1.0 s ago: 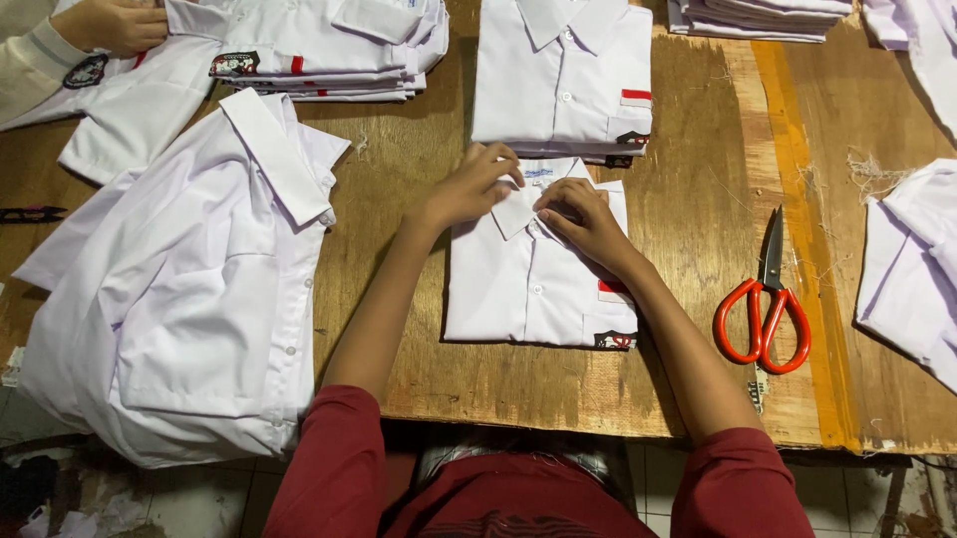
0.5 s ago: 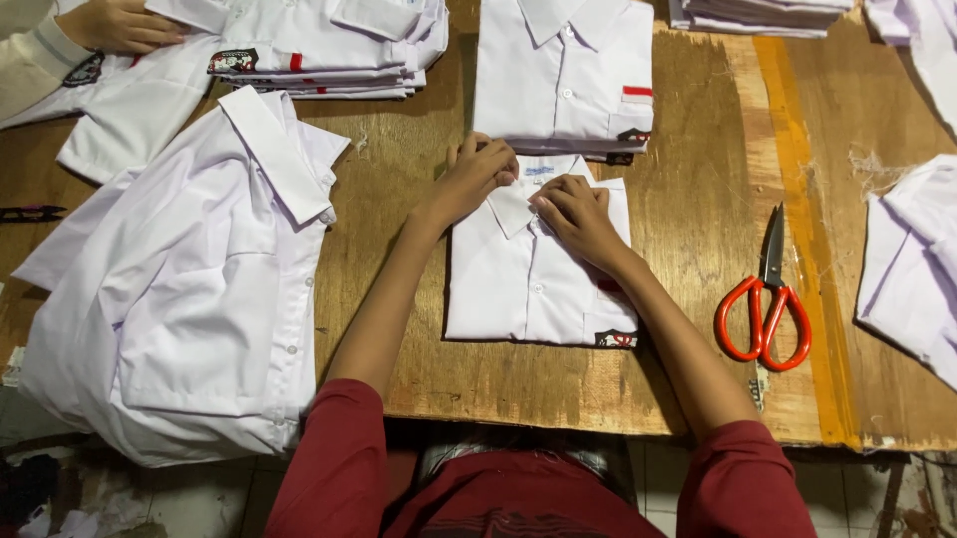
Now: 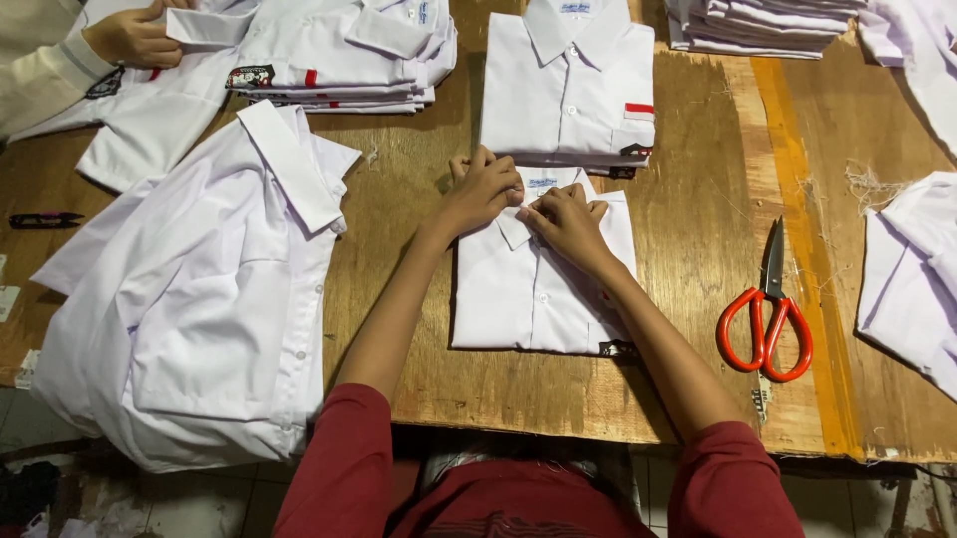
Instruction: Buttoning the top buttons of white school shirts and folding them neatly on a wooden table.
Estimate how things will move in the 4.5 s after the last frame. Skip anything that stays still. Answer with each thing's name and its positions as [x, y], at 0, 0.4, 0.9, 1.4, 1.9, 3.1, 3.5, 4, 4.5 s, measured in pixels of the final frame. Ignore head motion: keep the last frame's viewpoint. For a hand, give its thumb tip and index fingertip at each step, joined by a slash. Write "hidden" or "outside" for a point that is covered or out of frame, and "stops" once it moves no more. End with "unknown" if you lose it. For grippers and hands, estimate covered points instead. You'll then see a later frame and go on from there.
folded white school shirt: [543, 266] [540, 265] [540, 266] [540, 267] [544, 265] [542, 273] [546, 282] [546, 276] [572, 79]
left hand: [527, 196]/[511, 197] [524, 193]/[509, 198] [535, 199]/[521, 207] [537, 197]/[519, 205] [510, 169]/[505, 148] [473, 240]/[458, 259] [480, 249]/[460, 248] [475, 242]/[471, 241] [491, 52]/[483, 36]
right hand: [525, 212]/[533, 220] [526, 212]/[535, 219] [527, 215]/[539, 220] [529, 211]/[534, 215] [578, 176]/[573, 168] [604, 259]/[627, 268] [620, 262]/[624, 276] [630, 250]/[623, 266] [674, 61]/[665, 73]

